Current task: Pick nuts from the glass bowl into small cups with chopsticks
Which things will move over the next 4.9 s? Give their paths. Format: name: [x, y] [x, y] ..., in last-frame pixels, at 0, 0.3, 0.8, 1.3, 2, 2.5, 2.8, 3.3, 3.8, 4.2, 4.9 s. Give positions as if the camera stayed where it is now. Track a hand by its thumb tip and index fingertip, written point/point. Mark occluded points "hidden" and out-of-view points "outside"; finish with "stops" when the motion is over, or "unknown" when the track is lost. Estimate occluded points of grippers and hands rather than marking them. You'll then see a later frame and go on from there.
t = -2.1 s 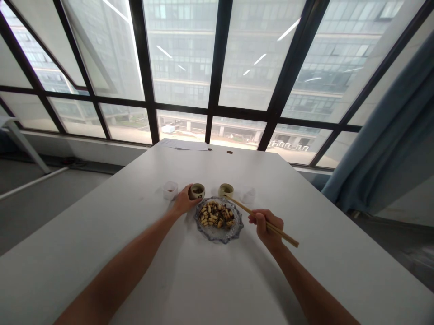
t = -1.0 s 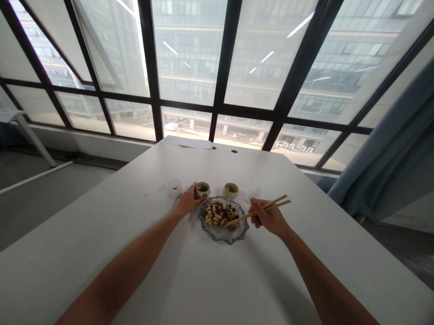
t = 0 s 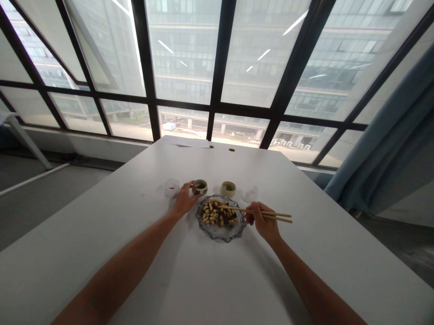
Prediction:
pair of wooden chopsticks: [256, 212] [260, 210] [264, 213] [260, 216] [260, 208] [257, 233] [246, 231] [257, 220] [263, 212] [260, 214] [266, 208]
left hand: [198, 194]/[195, 181] [198, 194]/[195, 181] [197, 194]/[196, 182] [198, 194]/[195, 182] [197, 194]/[195, 182] [198, 194]/[196, 182] [200, 195]/[196, 180] [202, 195]/[195, 181] [213, 206]/[208, 189] [210, 214]/[214, 197] [201, 193]/[192, 179]
right hand: [253, 202]/[247, 211] [267, 198]/[256, 209] [269, 199]/[257, 212] [248, 209]/[250, 223] [270, 195]/[259, 207] [245, 224]/[243, 225] [236, 226]/[237, 229] [250, 209]/[246, 222] [266, 198]/[255, 211] [259, 203]/[251, 213] [277, 198]/[262, 206]

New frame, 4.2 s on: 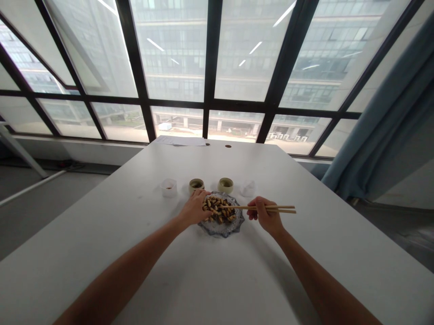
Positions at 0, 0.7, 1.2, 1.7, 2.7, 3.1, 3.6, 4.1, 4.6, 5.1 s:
pair of wooden chopsticks: [258, 208] [263, 202] [234, 195] [247, 188] [247, 209] [248, 210] [256, 206] [249, 209] [246, 211] [254, 204]
left hand: [209, 211]/[212, 194] [199, 192]/[189, 178] [199, 196]/[191, 179] [197, 192]/[191, 182] [197, 204]/[204, 193] [198, 203]/[205, 193] [200, 202]/[205, 192] [200, 202]/[207, 192] [200, 201]/[206, 192] [199, 198]/[203, 188]
right hand: [256, 197]/[249, 207] [273, 191]/[260, 199] [227, 189]/[223, 197] [247, 175]/[239, 189] [241, 201]/[237, 210] [240, 201]/[241, 212] [245, 197]/[247, 209] [239, 201]/[241, 212] [235, 203]/[241, 217] [252, 193]/[246, 204]

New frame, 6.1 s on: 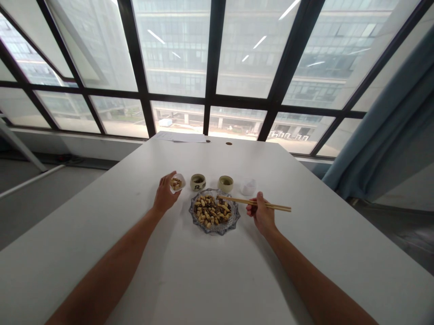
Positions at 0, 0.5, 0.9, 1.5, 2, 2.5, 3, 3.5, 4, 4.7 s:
pair of wooden chopsticks: [255, 203] [255, 203] [254, 203] [246, 190] [241, 186] [245, 194] [251, 195] [242, 205] [251, 198] [247, 202]
left hand: [180, 188]/[175, 173] [188, 182]/[183, 170] [202, 187]/[194, 175] stops
right hand: [262, 191]/[252, 201] [262, 191]/[253, 200] [260, 192]/[251, 201] [251, 179]/[242, 188] [242, 172]/[235, 188] [239, 183]/[237, 194] [243, 185]/[243, 197] [229, 200]/[234, 215] [239, 191]/[242, 203] [236, 197]/[242, 211]

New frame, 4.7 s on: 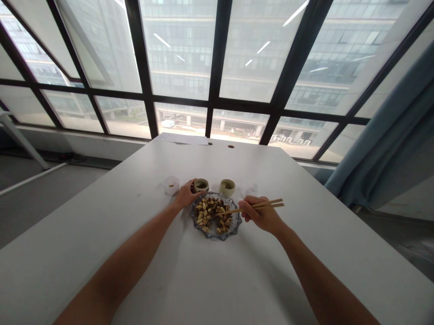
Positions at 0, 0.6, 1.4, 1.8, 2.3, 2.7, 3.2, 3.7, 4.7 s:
pair of wooden chopsticks: [250, 208] [255, 201] [253, 205] [256, 204] [279, 198] [278, 197] [258, 203] [260, 209] [251, 209]
small clear plastic cup: [172, 185] [172, 185] [181, 183] [177, 181] [172, 185] stops
left hand: [205, 192]/[199, 179] [196, 182]/[193, 172] [186, 185]/[184, 171] [182, 184]/[177, 170] [227, 189]/[223, 175] [228, 193]/[232, 179] [231, 195]/[232, 179] [207, 181]/[208, 175] [179, 187]/[167, 175]
right hand: [239, 202]/[244, 216] [264, 188]/[257, 200] [260, 194]/[253, 203] [264, 193]/[256, 202] [290, 189]/[276, 195] [286, 188]/[274, 194] [248, 197]/[248, 203] [255, 191]/[253, 210] [245, 197]/[243, 210]

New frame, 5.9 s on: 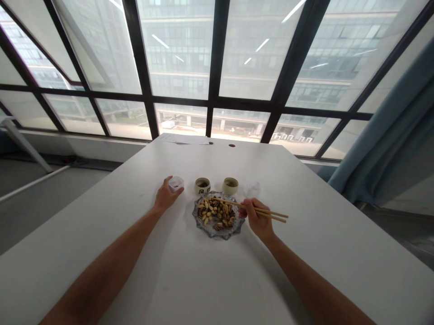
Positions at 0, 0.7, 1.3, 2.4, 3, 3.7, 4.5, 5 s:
pair of wooden chopsticks: [253, 209] [259, 205] [258, 204] [259, 205] [248, 194] [247, 195] [247, 199] [258, 207]
left hand: [182, 188]/[172, 176] [183, 192]/[178, 178] [183, 191]/[178, 179] [207, 189]/[199, 179] [206, 193]/[201, 177] [206, 187]/[198, 176] [199, 181]/[194, 172] [183, 187]/[177, 173]
right hand: [244, 198]/[241, 207] [265, 193]/[255, 202] [265, 193]/[255, 201] [261, 194]/[251, 201] [243, 185]/[238, 193] [240, 189]/[239, 197] [242, 190]/[239, 200] [261, 196]/[258, 207]

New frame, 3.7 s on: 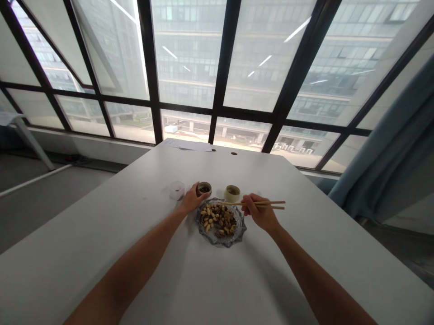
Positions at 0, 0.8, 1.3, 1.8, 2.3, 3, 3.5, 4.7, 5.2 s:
pair of wooden chopsticks: [250, 204] [250, 208] [260, 217] [262, 218] [262, 218] [262, 217] [262, 218] [310, 213] [291, 212]
small clear plastic cup: [256, 200] [256, 200] [256, 200] [256, 200] [256, 200] [256, 200] [256, 200] [259, 198] [266, 196]
left hand: [208, 193]/[201, 182] [202, 188]/[197, 178] [187, 192]/[181, 178] [181, 193]/[170, 180] [179, 194]/[175, 179] [181, 195]/[175, 179] [181, 193]/[171, 178] [253, 203]/[258, 185] [253, 201]/[264, 180]
right hand: [244, 197]/[242, 205] [245, 198]/[242, 208] [264, 206]/[259, 216] [267, 204]/[261, 216] [270, 205]/[261, 217] [272, 206]/[261, 216] [273, 205]/[263, 217] [322, 203]/[302, 208] [286, 202]/[282, 208]

